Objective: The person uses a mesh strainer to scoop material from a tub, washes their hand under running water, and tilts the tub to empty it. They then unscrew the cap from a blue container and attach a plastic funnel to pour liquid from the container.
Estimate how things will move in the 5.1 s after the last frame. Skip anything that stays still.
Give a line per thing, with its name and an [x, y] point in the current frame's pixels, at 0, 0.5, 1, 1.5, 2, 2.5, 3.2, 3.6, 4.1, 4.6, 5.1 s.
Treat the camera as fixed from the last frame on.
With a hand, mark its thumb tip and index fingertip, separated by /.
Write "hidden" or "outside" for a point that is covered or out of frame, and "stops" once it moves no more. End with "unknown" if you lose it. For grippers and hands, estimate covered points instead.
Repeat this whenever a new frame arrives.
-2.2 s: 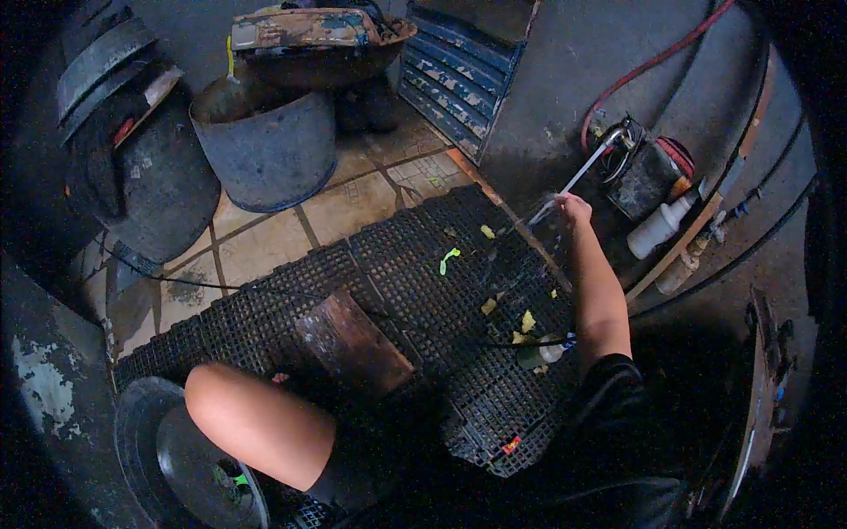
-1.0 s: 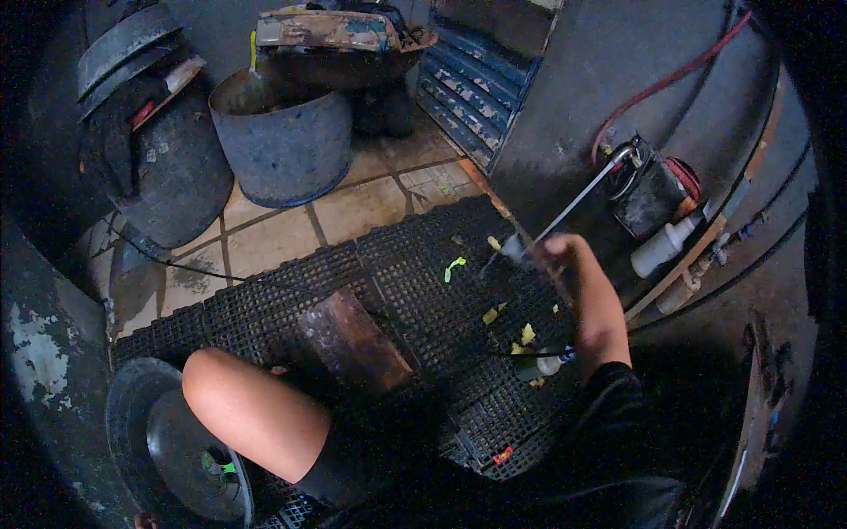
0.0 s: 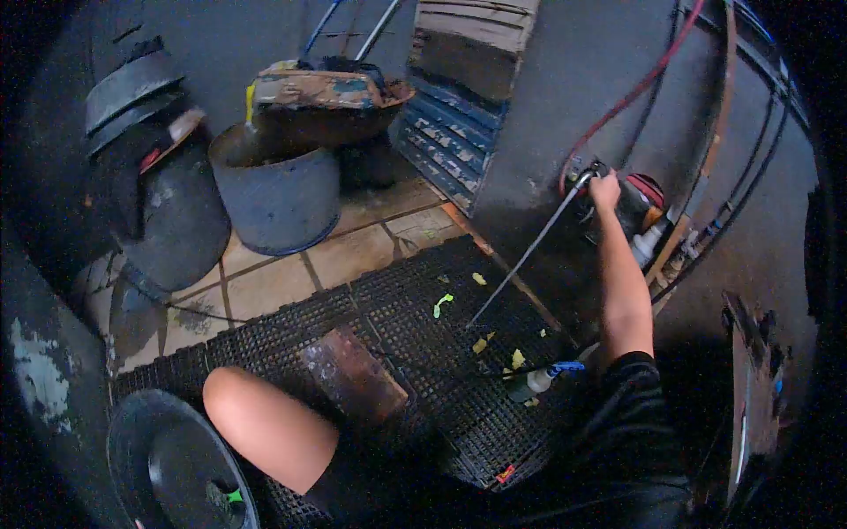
large dark plastic tub: [182, 480] [182, 488] [188, 493] stops
green mesh strainer: [224, 496] [224, 496] [224, 496] [224, 496] [224, 496] [224, 496] [224, 496] [224, 496] [225, 499] [222, 496] [204, 484]

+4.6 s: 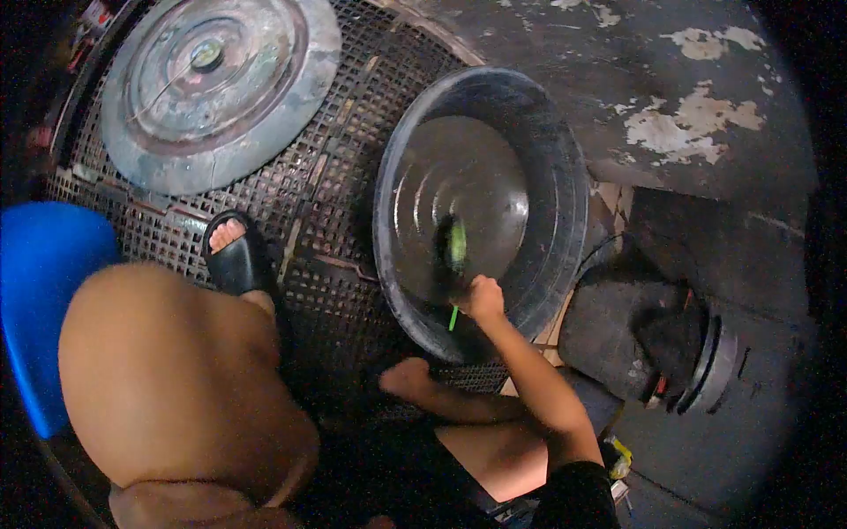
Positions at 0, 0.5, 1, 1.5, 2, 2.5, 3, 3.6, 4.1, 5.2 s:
green mesh strainer: [454, 258] [479, 251] [480, 239] [455, 234] [429, 226] [436, 242] [483, 241] [577, 239] [499, 206] [490, 194]
left hand: [332, 368]/[310, 341] [322, 304]/[303, 280] [348, 406]/[329, 394] [344, 437]/[319, 431] [350, 439]/[327, 435] outside unknown
right hand: [454, 300]/[474, 293] [494, 288]/[501, 284] [500, 278]/[503, 281] [486, 280]/[491, 277] [471, 270]/[470, 256] [479, 282]/[479, 281] [533, 304]/[531, 304] [633, 309]/[631, 307] [548, 251]/[548, 246] [515, 255]/[524, 253]

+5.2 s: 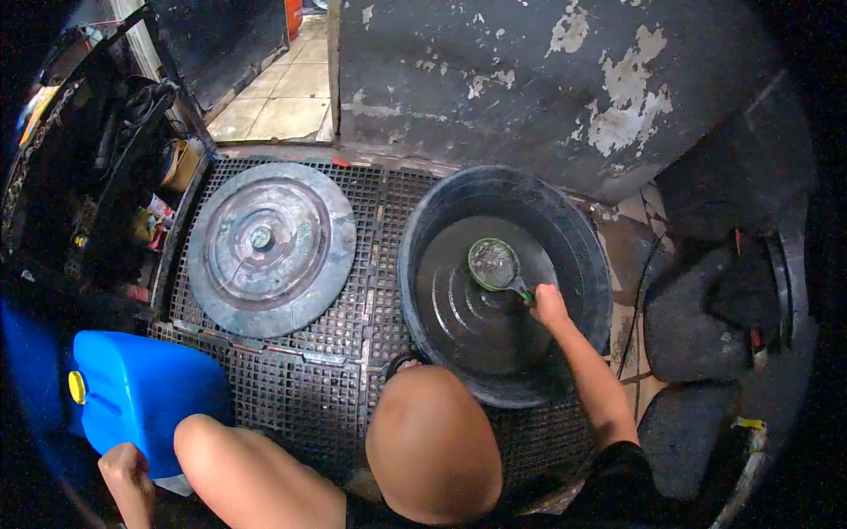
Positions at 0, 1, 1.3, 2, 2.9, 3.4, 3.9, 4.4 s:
green mesh strainer: [499, 270] [479, 190] [293, 178] hidden [88, 477] [101, 481] stops
left hand: [139, 463]/[134, 469] outside outside outside outside stops
right hand: [532, 304]/[538, 299] [515, 237]/[518, 218] [371, 205]/[358, 176] [70, 423]/[64, 408] [100, 475]/[103, 476] [111, 473]/[112, 475] stops

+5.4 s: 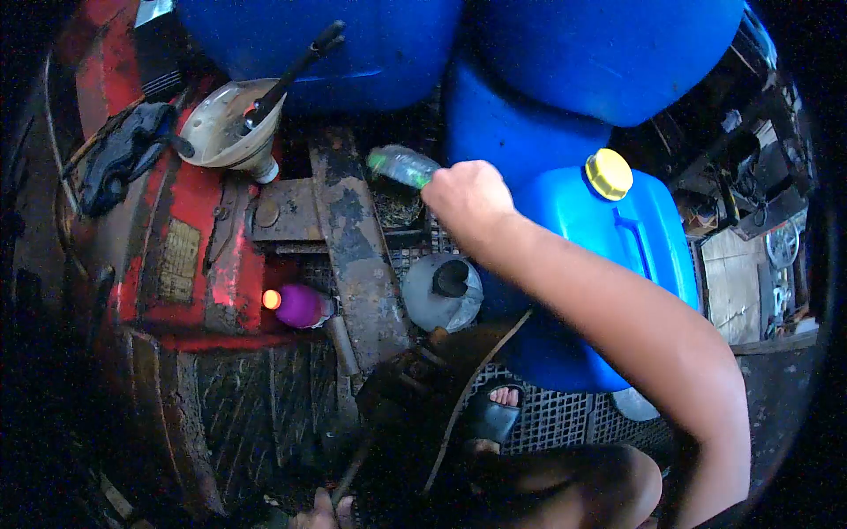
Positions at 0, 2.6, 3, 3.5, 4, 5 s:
green mesh strainer: [405, 169] hidden outside outside outside hidden

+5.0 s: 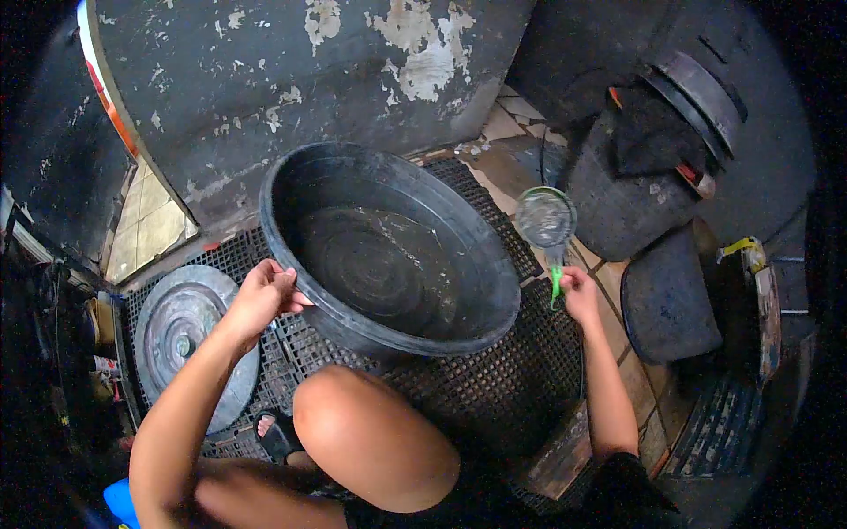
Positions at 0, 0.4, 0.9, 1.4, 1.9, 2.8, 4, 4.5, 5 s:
large dark plastic tub: [386, 255] [385, 255] [373, 251] stops
green mesh strainer: [548, 230] [468, 251] [457, 275] [437, 247] [397, 219] [352, 208] [336, 249] [337, 259] [342, 264]
left hand: [292, 268]/[289, 277] [302, 278]/[299, 286] [308, 270]/[302, 284] [310, 270]/[299, 279] [305, 269]/[295, 272] [282, 269]/[274, 273] [272, 276]/[262, 279] stops
right hand: [561, 275]/[561, 271] [499, 266]/[501, 261] [482, 286]/[485, 279] [464, 261]/[465, 258] [414, 230]/[422, 233] [386, 234]/[379, 226] [386, 268]/[372, 262] [387, 275]/[376, 268] [397, 277]/[382, 269]

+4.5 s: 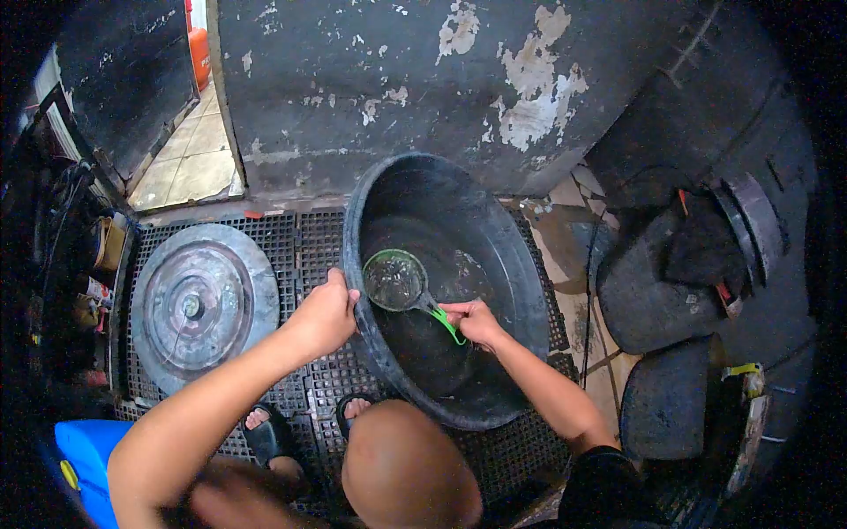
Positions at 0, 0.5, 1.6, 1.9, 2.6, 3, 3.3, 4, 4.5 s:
large dark plastic tub: [443, 292] [444, 292] [444, 293] [443, 294] [441, 294] [438, 297] [433, 299] [424, 314] [425, 316]
green mesh strainer: [402, 286] [407, 293] [414, 294] [410, 299] [413, 291] [419, 282] [429, 279] [442, 270] [412, 259]
left hand: [355, 293]/[337, 292] [354, 293]/[336, 291] [355, 295]/[336, 295] [352, 297]/[335, 297] [348, 299]/[331, 295] [339, 307]/[323, 300] [332, 298]/[315, 305] [321, 354]/[325, 362] [220, 455]/[220, 407]
right hand: [449, 319]/[440, 308] [460, 325]/[446, 311] [461, 326]/[449, 315] [462, 329]/[448, 318] [459, 324]/[451, 313] [465, 315]/[457, 305] [469, 315]/[462, 305] [469, 308]/[464, 298] [448, 286]/[445, 280]

